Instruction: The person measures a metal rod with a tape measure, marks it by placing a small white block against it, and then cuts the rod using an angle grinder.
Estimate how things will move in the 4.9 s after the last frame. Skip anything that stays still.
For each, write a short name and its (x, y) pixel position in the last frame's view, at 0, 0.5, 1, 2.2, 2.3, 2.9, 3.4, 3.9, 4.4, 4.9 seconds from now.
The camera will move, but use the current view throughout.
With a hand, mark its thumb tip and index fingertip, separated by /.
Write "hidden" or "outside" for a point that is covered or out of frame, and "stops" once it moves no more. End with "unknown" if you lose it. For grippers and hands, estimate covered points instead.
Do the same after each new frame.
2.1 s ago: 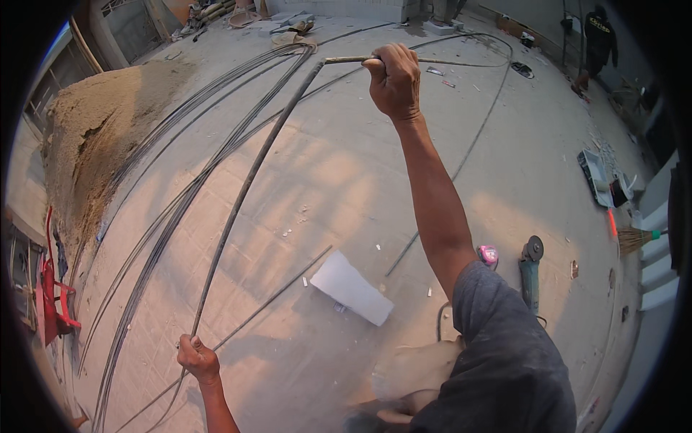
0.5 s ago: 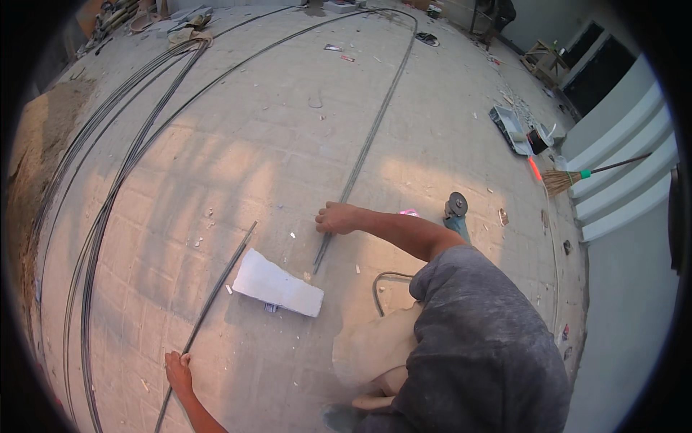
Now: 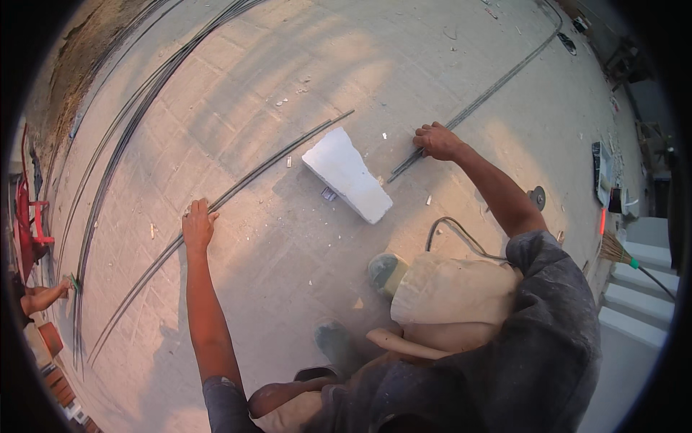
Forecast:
short steel rod: (205, 212) (206, 217) (221, 205) (188, 237) (184, 235) (213, 210) (174, 260) (176, 258) (179, 244) (161, 254)
short steel rod: (203, 219) (203, 219) (223, 210) (188, 242) (185, 240) (212, 214) (177, 262) (179, 260) (182, 248) (173, 262)
pair of long bent steel rods: (508, 76) outside stops
left hand: (216, 213)/(205, 207) (205, 217)/(200, 216) (202, 219)/(201, 216) (214, 211)/(211, 209) (213, 208)/(212, 206) (209, 213)/(207, 210) (218, 223)/(205, 219) (218, 218)/(208, 215) (213, 221)/(202, 217) (215, 170)/(199, 161)
right hand: (424, 155)/(421, 146) (352, 118)/(350, 114) (339, 119)/(345, 119) (347, 109)/(344, 109) (348, 105)/(346, 105) (344, 108)/(340, 109) (345, 115)/(338, 113) (342, 120)/(334, 113) (335, 122)/(329, 120) (303, 126)/(306, 120)

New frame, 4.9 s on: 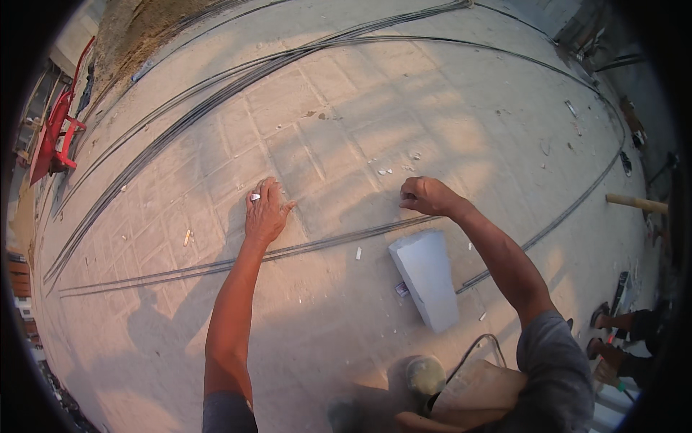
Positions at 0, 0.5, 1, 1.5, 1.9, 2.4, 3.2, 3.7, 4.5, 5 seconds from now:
pair of long bent steel rods: (508, 52) (508, 52) (332, 33) (326, 53) (317, 80) (330, 125) (306, 399) (456, 291) (466, 227) (303, 372)
white block: (427, 278) (427, 278) (427, 278) (427, 278) (427, 278) (427, 278) (427, 278) (427, 278) (418, 260) (381, 306)
left hand: (291, 204)/(277, 184) (310, 176)/(287, 155) (311, 182)/(290, 167) unknown
right hand: (404, 205)/(409, 199) (372, 130)/(373, 124) (327, 53)/(325, 42) (349, 55)/(348, 52) (344, 84)/(355, 79) (353, 127)/(370, 119) (397, 282)/(404, 269) (389, 264)/(388, 261) (417, 289)/(446, 245) (429, 225)/(431, 209)

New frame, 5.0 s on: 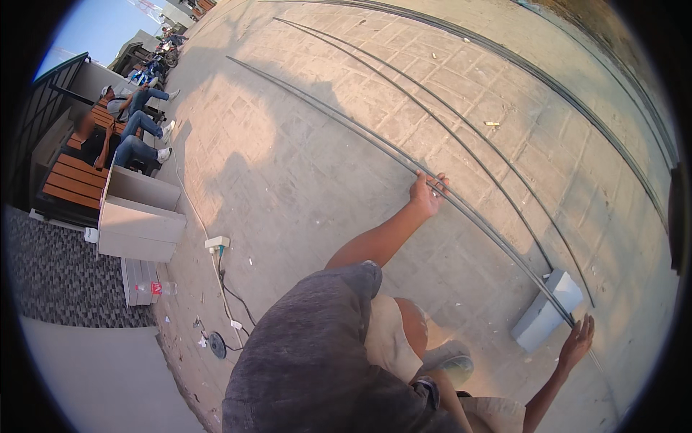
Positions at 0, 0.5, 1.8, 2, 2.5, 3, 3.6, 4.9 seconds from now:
short steel rod: (481, 135) (481, 135) (475, 124) (490, 122) (469, 124) (432, 136) (424, 136) (460, 183)
pair of long bent steel rods: (530, 276) (538, 270) (537, 268) (534, 262) (534, 262) (534, 262) (534, 262) (569, 283)
left hand: (415, 169)/(430, 178) (435, 169)/(449, 176) (436, 168)/(446, 177) (453, 168)/(446, 193) (463, 109)/(473, 118) (447, 141)/(446, 139) (431, 136)/(435, 138) (400, 136)/(400, 149)
right hand: (578, 322)/(585, 318) (582, 320)/(581, 327) (582, 254)/(583, 251) (600, 253)/(601, 253) (579, 287)/(579, 287) (564, 285)/(568, 279) (561, 271)/(564, 260) (539, 246)/(536, 235)

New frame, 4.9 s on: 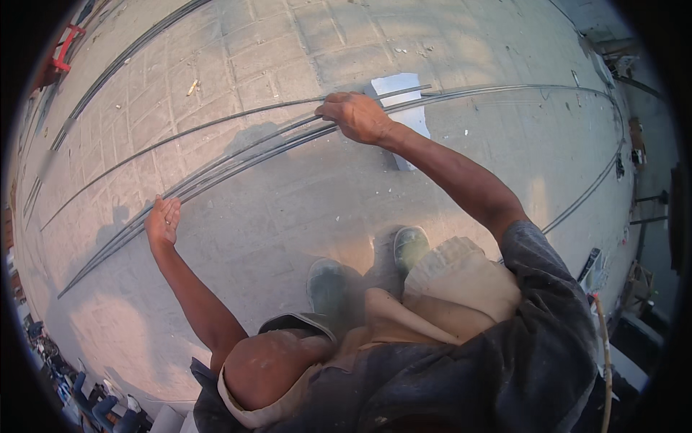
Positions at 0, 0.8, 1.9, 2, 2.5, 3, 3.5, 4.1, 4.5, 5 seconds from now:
short steel rod: (222, 165) (281, 141) (306, 139) (309, 137) (315, 133) (307, 138) (297, 136) (291, 141) (297, 140) (309, 128)
pair of long bent steel rods: (395, 107) (451, 111) (466, 111) (470, 110) (459, 106) (481, 127) (471, 114) (448, 111) (452, 109) (478, 111)
white block: (403, 117) (418, 117) (407, 116) (403, 117) (383, 120) (380, 115) (373, 114) (381, 120) (360, 126) (366, 127)
left hand: (157, 194)/(171, 199) (310, 139)/(294, 136) (346, 128)/(329, 140) (345, 126)/(330, 139) (342, 125)/(326, 138) (334, 116)/(320, 133) (341, 120)/(323, 131) (347, 124)/(329, 133) (349, 121)/(331, 134) (346, 114)/(328, 128)
right hand: (333, 116)/(321, 112) (407, 134)/(445, 111) (400, 155)/(435, 132) (398, 156)/(427, 135) (380, 163)/(415, 135) (375, 160)/(412, 134) (377, 160)/(413, 127) (383, 160)/(417, 129) (365, 170)/(400, 133) (382, 168)/(410, 138)

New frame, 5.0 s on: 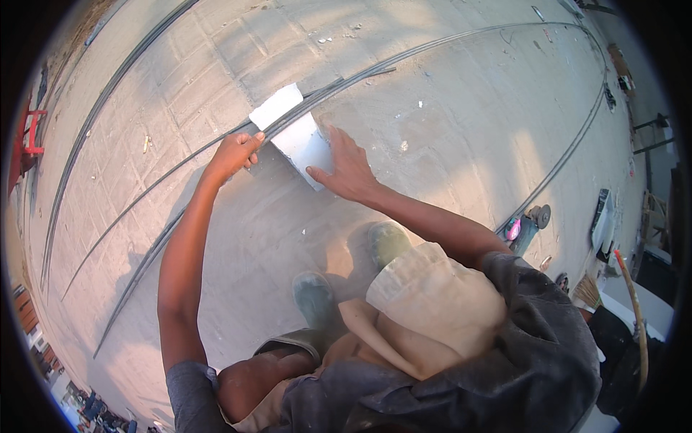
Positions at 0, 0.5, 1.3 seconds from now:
short steel rod: (189, 159) (189, 159) (212, 157)
pair of long bent steel rods: (357, 77) (437, 88) (437, 88)
white block: (294, 133) (277, 142) (277, 142)
left hand: (260, 137)/(251, 156) (230, 139)/(225, 154) (182, 162)/(180, 165)
right hand: (313, 172)/(331, 129) (512, 238)/(528, 243) (519, 241)/(524, 243)

